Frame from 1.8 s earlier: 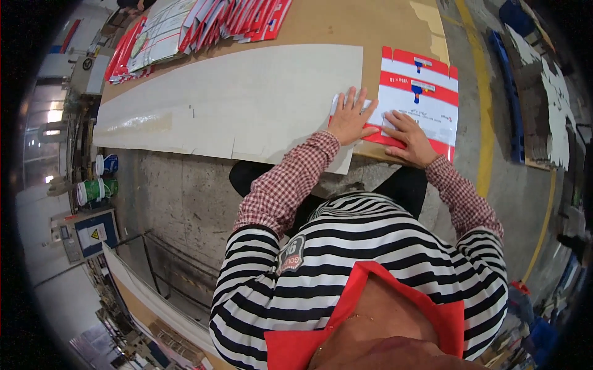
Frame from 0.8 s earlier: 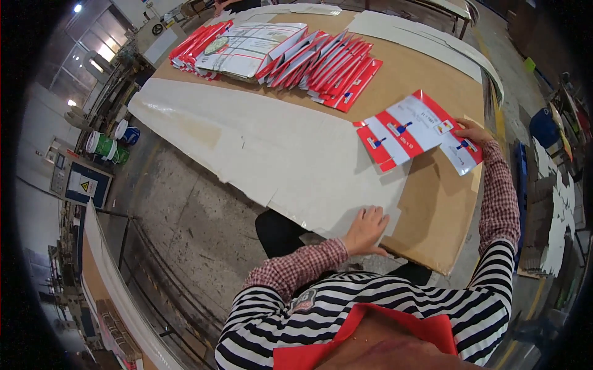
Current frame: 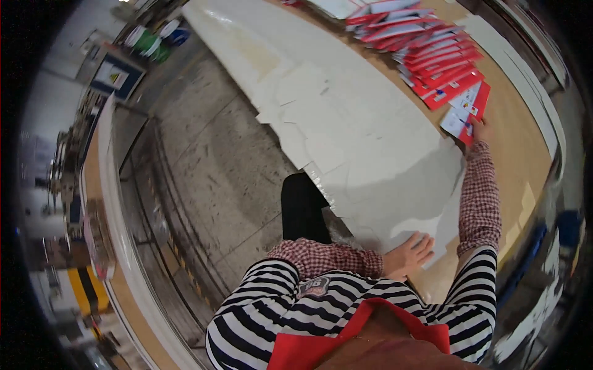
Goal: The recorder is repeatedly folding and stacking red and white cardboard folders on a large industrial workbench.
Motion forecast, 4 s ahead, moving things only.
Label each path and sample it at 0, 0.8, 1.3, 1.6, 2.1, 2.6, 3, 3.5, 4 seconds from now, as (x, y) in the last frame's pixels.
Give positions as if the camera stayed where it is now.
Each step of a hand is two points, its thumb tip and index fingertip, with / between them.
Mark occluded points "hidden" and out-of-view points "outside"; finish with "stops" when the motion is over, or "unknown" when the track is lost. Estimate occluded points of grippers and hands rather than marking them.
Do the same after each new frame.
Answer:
red and white cardboard folder: (408, 199) (420, 225) (425, 223) (424, 224) (446, 231) (460, 277) (465, 281) (466, 292) (464, 298)
left hand: (406, 277)/(432, 249) (314, 164)/(306, 155) (290, 144)/(284, 140) (295, 141)/(292, 141) (298, 150)/(288, 146) (399, 280)/(433, 270) (432, 269)/(434, 264) (411, 273)/(431, 260) (413, 298)/(441, 277)
right hand: (470, 115)/(475, 112) (400, 285)/(413, 251) (420, 270)/(419, 247) (413, 271)/(421, 251) (442, 275)/(443, 265) (435, 316)/(442, 306) (447, 306)/(464, 302) (436, 304)/(441, 293) (430, 303)/(442, 294)

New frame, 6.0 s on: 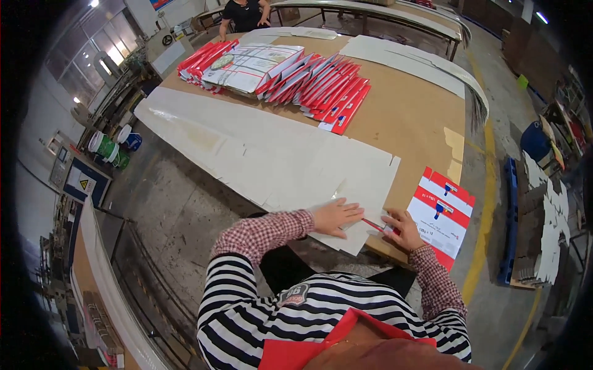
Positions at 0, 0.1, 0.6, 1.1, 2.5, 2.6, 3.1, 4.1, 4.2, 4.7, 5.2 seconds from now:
red and white cardboard folder: (434, 220) (434, 219) (434, 221) (432, 221) (452, 161) (454, 124) (389, 112) (352, 107) stops
red and white cardboard folder: (357, 185) (357, 185) (357, 185) (357, 185) (357, 185) (357, 185) (357, 185) (362, 186) (361, 188) (408, 206) (434, 225)
left hand: (351, 229)/(364, 214) (340, 224)/(356, 213) (340, 195)/(327, 190) (389, 238)/(401, 206) (402, 201)/(402, 180) (381, 208)/(379, 184) (377, 229)/(376, 202) (373, 209)/(378, 189) (368, 200)/(371, 182) (364, 249)/(385, 207) (402, 241)/(406, 236)
right hand: (385, 234)/(385, 217) (384, 233)/(383, 218) (382, 234)/(383, 220) (396, 251)/(400, 224) (435, 194)/(452, 184) (465, 166)/(472, 153) (411, 120)/(411, 110) (373, 250)/(360, 230) (376, 245)/(360, 228) (436, 258)/(428, 242) (449, 256)/(462, 244)

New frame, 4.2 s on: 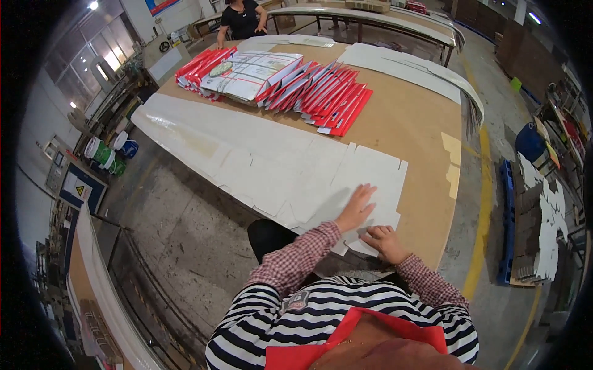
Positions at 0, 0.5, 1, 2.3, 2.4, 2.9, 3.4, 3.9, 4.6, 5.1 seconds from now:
red and white cardboard folder: (366, 194) (413, 211) (436, 229) (449, 233) (432, 217) (425, 220) stops
left hand: (371, 206)/(374, 188) (369, 255)/(390, 212) (405, 246)/(408, 240) (397, 298)/(430, 265) (383, 275)/(403, 253) (374, 216)/(371, 202) (351, 247)/(359, 224) (338, 233)/(345, 216) (330, 211)/(320, 205) (379, 246)/(387, 212)
right hand: (379, 251)/(364, 234) (439, 261)/(431, 246) (451, 259)/(463, 247) (445, 244)/(466, 230) (427, 248)/(431, 223) (407, 254)/(418, 233) (378, 245)/(377, 227) (378, 247)/(376, 229) (376, 246)/(375, 227) (395, 250)/(397, 226)

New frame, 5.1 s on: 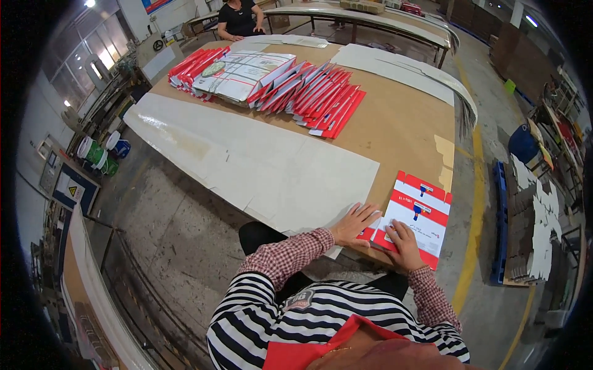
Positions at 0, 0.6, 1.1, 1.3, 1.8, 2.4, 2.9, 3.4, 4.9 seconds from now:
red and white cardboard folder: (413, 220) (413, 220) (414, 221) (415, 221) (414, 221) (412, 221) (416, 213) (476, 200) (351, 136)
left hand: (371, 247)/(379, 213) (371, 247)/(378, 217) (374, 239)/(383, 219) (375, 231)/(384, 217) (371, 226)/(382, 216) (368, 226)/(379, 216) (373, 221)/(382, 211) (371, 232)/(371, 211) (384, 261)/(380, 231)
right hand: (387, 251)/(388, 227) (381, 257)/(384, 233) (379, 258)/(382, 235) (379, 256)/(383, 235) (378, 254)/(381, 235) (424, 262)/(436, 251) (439, 253)/(444, 247) (436, 225)/(451, 220) (365, 128)/(368, 129)

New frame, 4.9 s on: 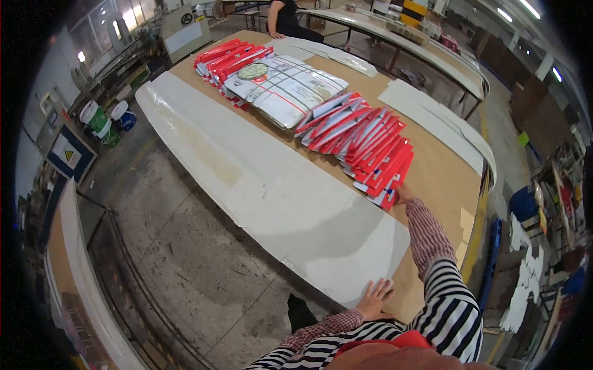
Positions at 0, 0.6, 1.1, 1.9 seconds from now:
red and white cardboard folder: (397, 183) (414, 168) (420, 168) (388, 154)
left hand: (400, 317)/(403, 290) (411, 315)/(409, 292) (390, 318)/(399, 299) (172, 237)/(176, 239)
right hand: (413, 181)/(414, 180) (410, 167)/(405, 170) (429, 165)/(425, 163) (370, 173)/(379, 163)

